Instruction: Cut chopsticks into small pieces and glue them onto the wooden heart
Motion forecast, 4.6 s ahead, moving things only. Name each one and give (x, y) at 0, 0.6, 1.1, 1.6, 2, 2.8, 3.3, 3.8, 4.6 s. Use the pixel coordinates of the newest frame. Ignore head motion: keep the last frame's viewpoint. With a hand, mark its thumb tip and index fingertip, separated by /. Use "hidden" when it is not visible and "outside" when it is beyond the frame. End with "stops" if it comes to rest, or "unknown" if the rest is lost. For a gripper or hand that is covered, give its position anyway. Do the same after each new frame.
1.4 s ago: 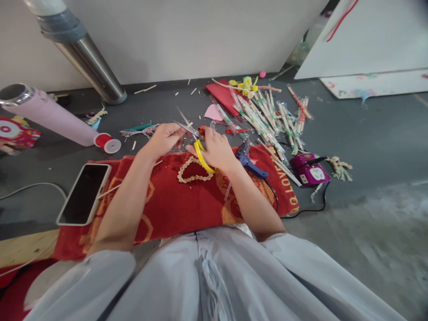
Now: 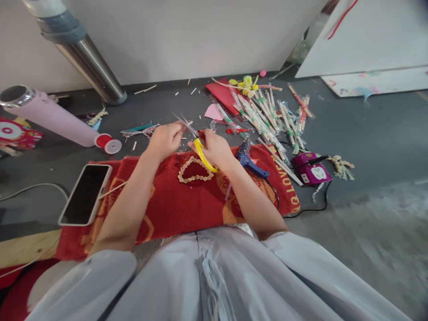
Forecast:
left hand: (182, 130)/(183, 137) (190, 129)/(188, 142) (186, 128)/(186, 140) (185, 127)/(188, 128) (187, 127)/(188, 134) (187, 129)/(184, 139) (186, 129)/(186, 134) (186, 130)/(186, 136) (188, 128)/(184, 141)

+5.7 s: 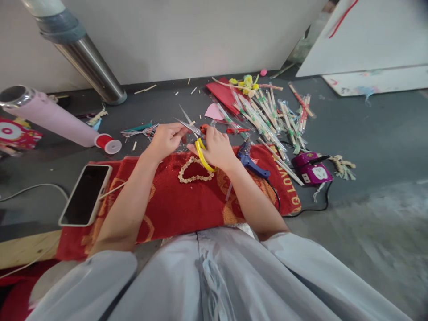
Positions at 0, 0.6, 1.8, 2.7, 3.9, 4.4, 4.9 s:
bare wooden chopstick: (188, 127) (188, 128) (182, 126) (171, 127) (185, 129) stops
left hand: (187, 129)/(184, 141) (188, 129)/(185, 142) (185, 132)/(181, 142) (172, 133)/(172, 138) (188, 131)/(190, 139) (186, 131)/(189, 138) (184, 129)/(186, 138)
right hand: (187, 141)/(203, 132) (185, 145)/(201, 134) (187, 143)/(201, 140) (192, 138)/(206, 137) (190, 140)/(207, 135) (189, 141)/(206, 138) (190, 139)/(205, 140)

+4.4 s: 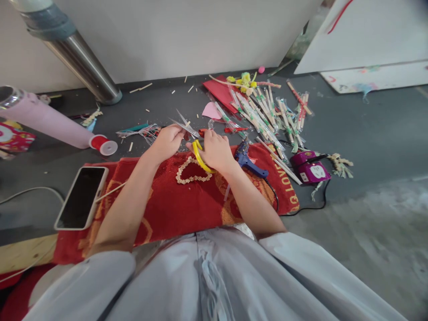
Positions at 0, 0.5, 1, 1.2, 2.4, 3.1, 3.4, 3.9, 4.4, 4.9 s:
bare wooden chopstick: (183, 128) (182, 127) (187, 120) (187, 120) (190, 123) (190, 125) (189, 125) (188, 124) (189, 127) (185, 123)
left hand: (183, 132)/(187, 139) (181, 130)/(183, 138) (181, 127)/(185, 133) (182, 128)/(182, 138) (186, 129)/(189, 133) (183, 132)/(181, 145) (181, 132)/(184, 140) (185, 129)/(187, 133) (185, 131)/(185, 141) (182, 127)/(183, 140)
right hand: (186, 142)/(204, 138) (188, 140)/(203, 140) (191, 134)/(203, 137) (189, 135)/(203, 138) (190, 136)/(205, 136) (188, 138)/(204, 136) (190, 138)/(204, 138) (188, 138)/(204, 134) (186, 141)/(203, 133) (189, 137)/(202, 137)

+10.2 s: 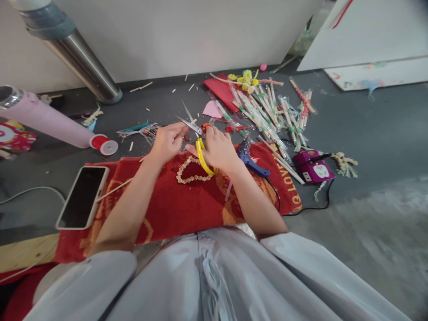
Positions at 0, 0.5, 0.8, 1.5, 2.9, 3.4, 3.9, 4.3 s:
left hand: (188, 127)/(187, 141) (187, 128)/(187, 141) (184, 131)/(187, 138) (180, 132)/(184, 134) (181, 135)/(184, 140) (187, 131)/(189, 134) stops

